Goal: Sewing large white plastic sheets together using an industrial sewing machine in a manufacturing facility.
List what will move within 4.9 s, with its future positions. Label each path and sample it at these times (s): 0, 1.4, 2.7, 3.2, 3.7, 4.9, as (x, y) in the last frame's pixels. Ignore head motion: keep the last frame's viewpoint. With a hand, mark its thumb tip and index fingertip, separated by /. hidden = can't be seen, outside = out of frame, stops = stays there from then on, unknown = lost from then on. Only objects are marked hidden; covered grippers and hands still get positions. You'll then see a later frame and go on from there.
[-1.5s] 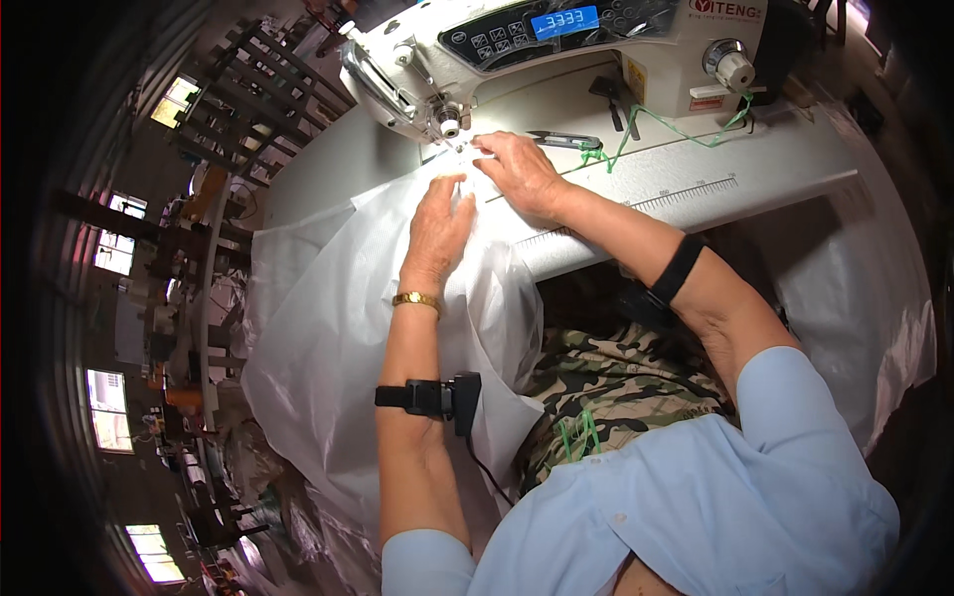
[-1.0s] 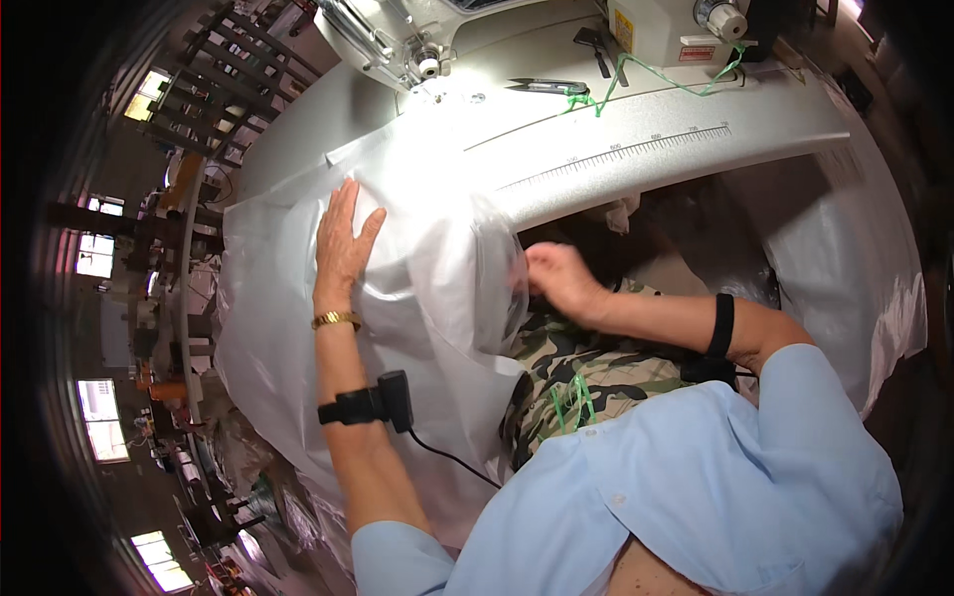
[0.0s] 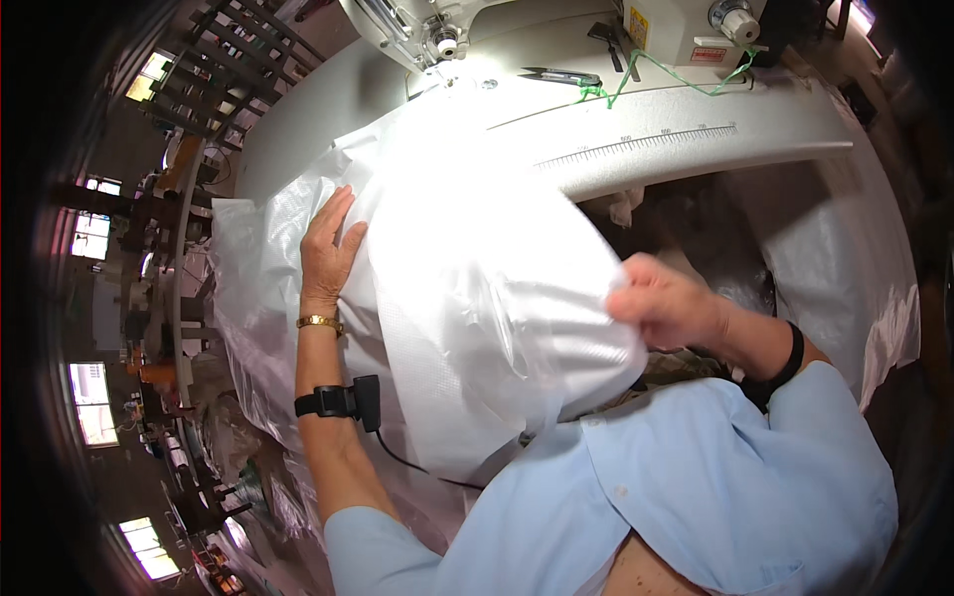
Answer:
large white plastic sheeting with clear liner: (425, 276) (393, 328) (392, 319) (385, 306) (400, 281) (388, 252)
left hand: (364, 221)/(353, 195) (410, 303)/(415, 304) (328, 264)/(330, 264) (493, 302)/(479, 274) (444, 258)/(445, 261) (475, 248)/(469, 269)
right hand: (595, 307)/(566, 327) (538, 331)/(544, 333) (559, 287)/(553, 306) (533, 350)/(485, 330) (523, 235)/(505, 245) (507, 239)/(511, 260)

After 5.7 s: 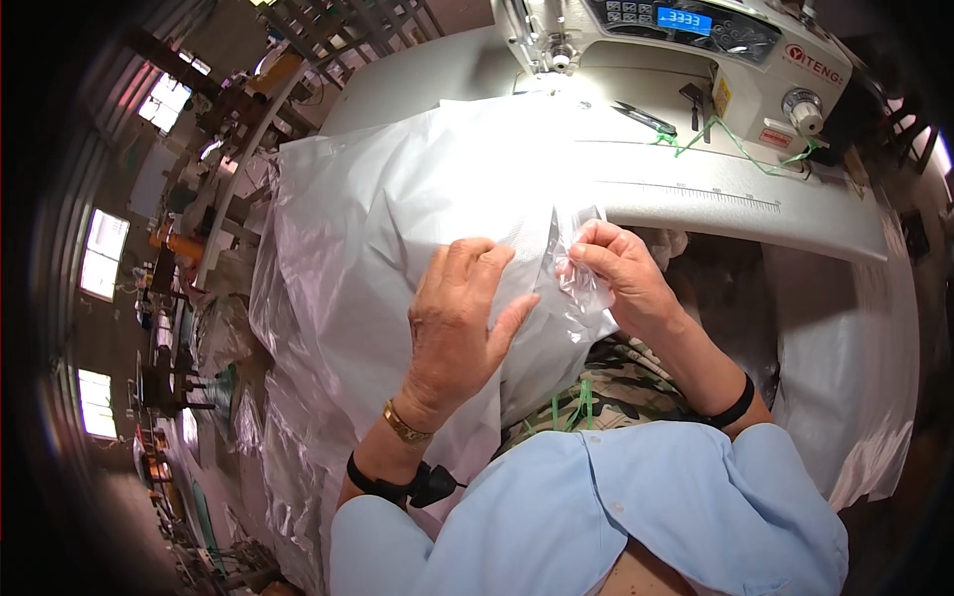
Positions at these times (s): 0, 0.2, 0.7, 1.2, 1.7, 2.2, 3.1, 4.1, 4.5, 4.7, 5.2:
large white plastic sheeting with clear liner: (417, 246) (414, 250) (414, 252) (426, 244) (453, 223) (454, 194) (423, 243) (413, 203) (405, 180) (397, 210) (381, 259)
left hand: (518, 288)/(505, 249) (481, 270)/(456, 237) (547, 282)/(530, 287) (533, 290)/(531, 289) (515, 270)/(518, 289) (472, 232)/(468, 228) (514, 281)/(506, 286) (427, 243)/(421, 248) (449, 271)/(459, 270) (482, 306)/(484, 307) (495, 309)/(497, 294)
right hand: (573, 247)/(571, 252) (575, 254)/(574, 257) (566, 265)/(567, 278) (545, 314)/(556, 309) (515, 341)/(521, 338) (431, 323)/(441, 318) (589, 291)/(602, 302) (484, 250)/(489, 241) (393, 305)/(382, 290) (502, 306)/(500, 294) (522, 212)/(526, 203)

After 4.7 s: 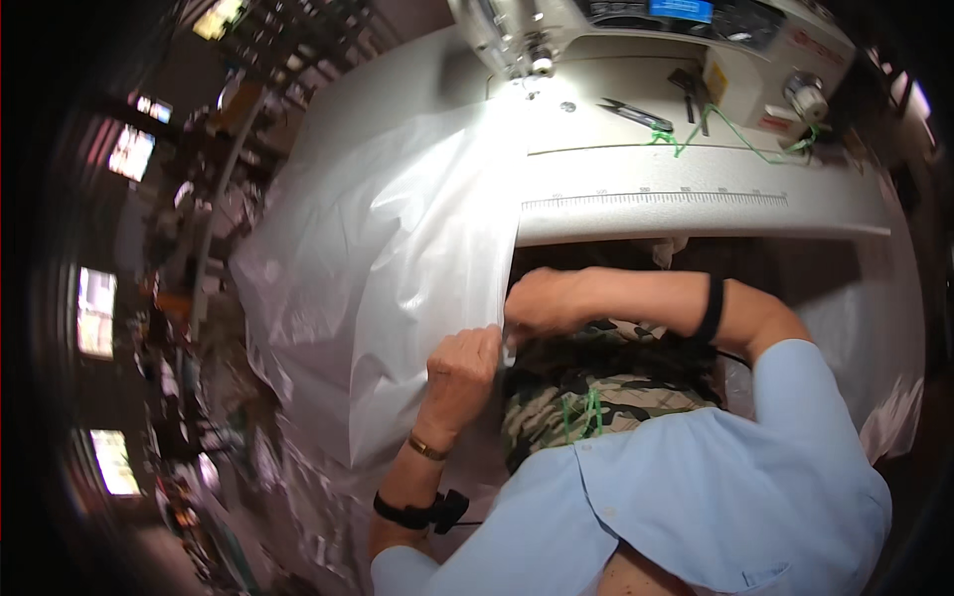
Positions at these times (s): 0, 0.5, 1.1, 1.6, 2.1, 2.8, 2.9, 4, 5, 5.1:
large white plastic sheeting with clear liner: (380, 253) (374, 311) (377, 306) (381, 300) (391, 299) (394, 281) (394, 280) (399, 253) (410, 231) (416, 224)
left hand: (488, 344)/(490, 345) (502, 346)/(501, 328) (509, 329)/(499, 311) (486, 328)/(482, 307) (504, 330)/(510, 309) (550, 301)/(536, 307) (548, 295)/(533, 303) (473, 234)/(443, 200) (407, 195)/(406, 166) (409, 196)/(406, 170)
right hand: (508, 335)/(503, 321) (516, 241)/(519, 230) (531, 250)/(520, 240) (523, 230)/(524, 205) (519, 192)/(525, 162) (534, 174)/(541, 147) (533, 173)/(540, 147) (544, 138)/(542, 128) (509, 317)/(517, 319) (516, 313)/(515, 322)

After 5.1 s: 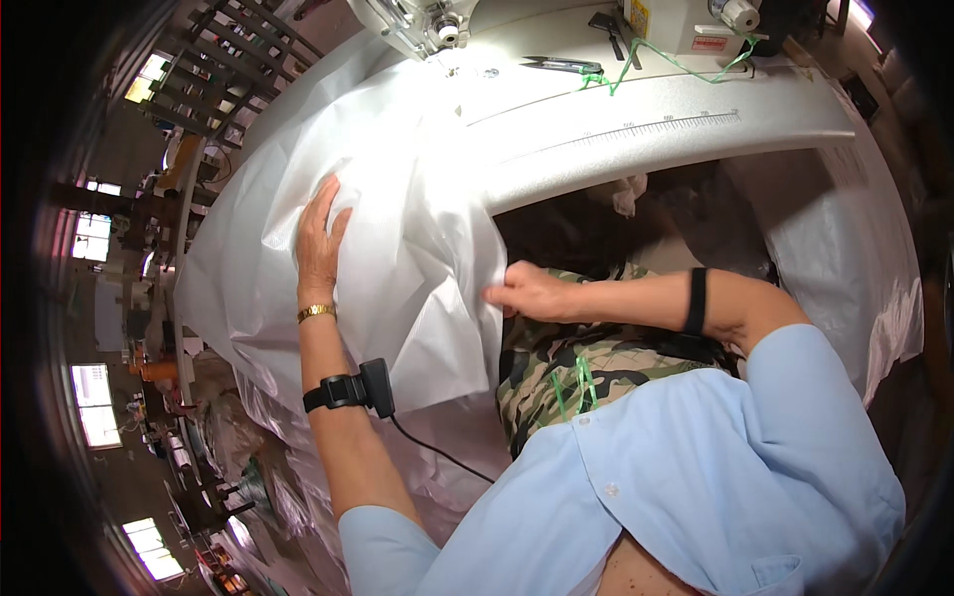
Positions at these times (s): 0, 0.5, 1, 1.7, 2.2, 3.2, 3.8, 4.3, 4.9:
large white plastic sheeting with clear liner: (358, 231) (392, 253) (389, 244) (377, 286) (373, 286) (385, 284) (354, 313) (361, 281) (311, 241)
left hand: (346, 205)/(338, 179) (349, 236)/(329, 207) (409, 274)/(394, 269) (435, 351)/(427, 346) (458, 344)/(459, 345) (494, 329)/(502, 338) (517, 326)/(518, 335) (489, 331)/(498, 336) (392, 338)/(386, 341)
right hand: (480, 297)/(483, 306) (653, 245)/(668, 244) (466, 373)/(479, 370) (514, 279)/(531, 282) (526, 365)/(539, 367) (654, 211)/(667, 195) (547, 363)/(563, 352) (511, 399)/(517, 396) (337, 363)/(323, 361)

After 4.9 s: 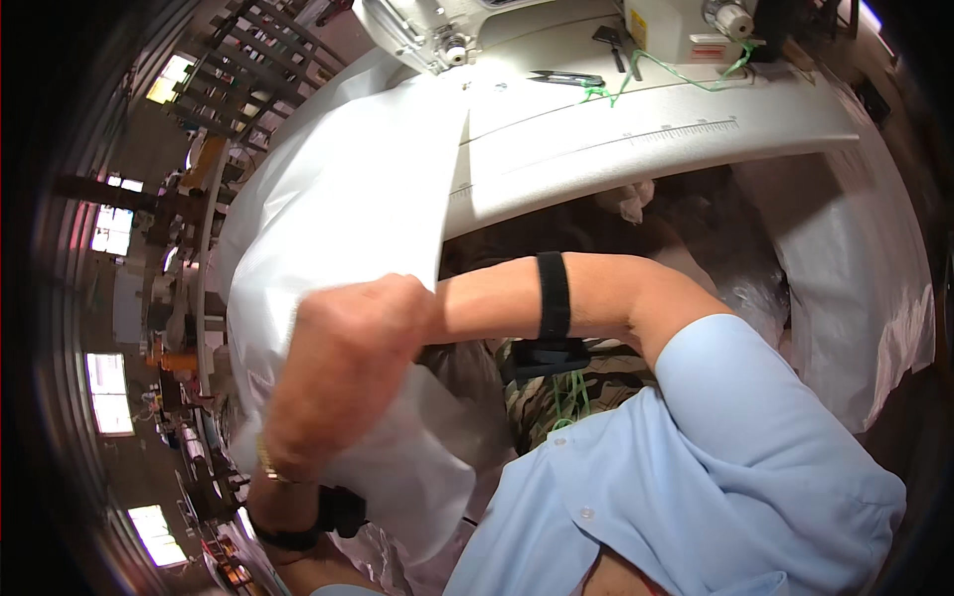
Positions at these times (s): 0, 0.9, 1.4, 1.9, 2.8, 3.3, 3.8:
large white plastic sheeting with clear liner: (343, 231) (375, 302) (377, 302) (383, 298) (377, 269) (367, 256) (357, 249)
left hand: (410, 315)/(405, 317) (490, 345)/(478, 316) (481, 322)/(472, 319) (460, 339)/(458, 316) (520, 291)/(509, 296) (490, 170)/(488, 170) (468, 136)/(464, 122)
right hand: (359, 345)/(346, 343) (488, 240)/(480, 229) (493, 232)/(486, 227) (482, 202)/(477, 176) (490, 160)/(483, 126) (490, 147)/(485, 126) (491, 129)/(480, 115)

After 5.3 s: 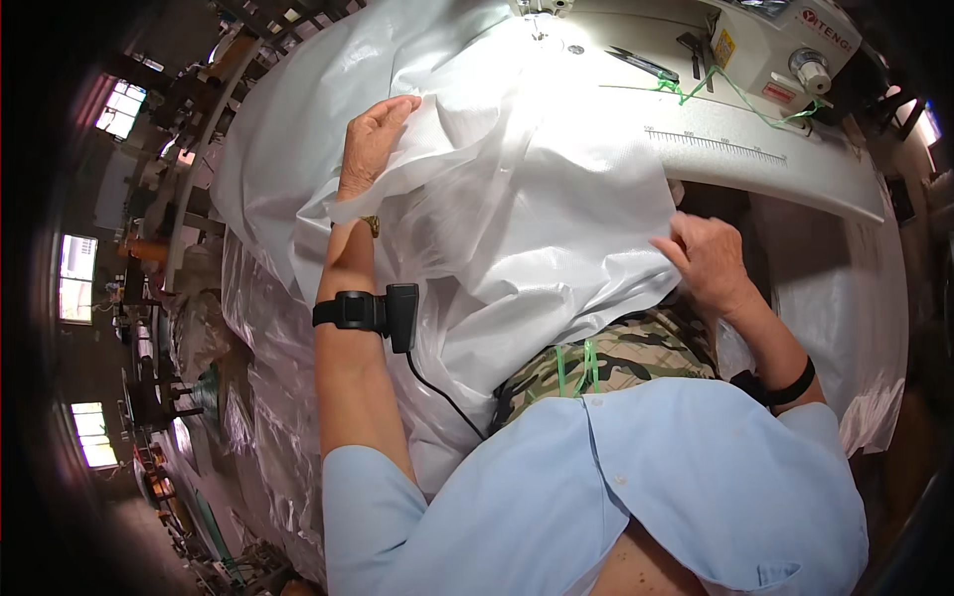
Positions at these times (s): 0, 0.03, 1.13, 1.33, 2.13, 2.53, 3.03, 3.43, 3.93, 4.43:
large white plastic sheeting with clear liner: (440, 194) (439, 195) (455, 186) (455, 197) (448, 208) (449, 209) (437, 216) (416, 228) (411, 218) (413, 121)
left hand: (409, 102)/(416, 101) (408, 101)/(415, 101) (498, 307)/(536, 229) (479, 260)/(494, 236) (521, 302)/(530, 302) (527, 308)/(522, 315) (511, 300)/(506, 302) (558, 310)/(557, 322) (513, 319)/(519, 324) (369, 199)/(375, 187)
right hand: (662, 246)/(684, 250) (648, 245)/(669, 247) (580, 379)/(596, 365) (574, 382)/(590, 368) (524, 411)/(541, 391) (557, 397)/(553, 382) (668, 283)/(668, 281) (574, 374)/(586, 366) (526, 389)/(542, 378) (373, 269)/(349, 250)

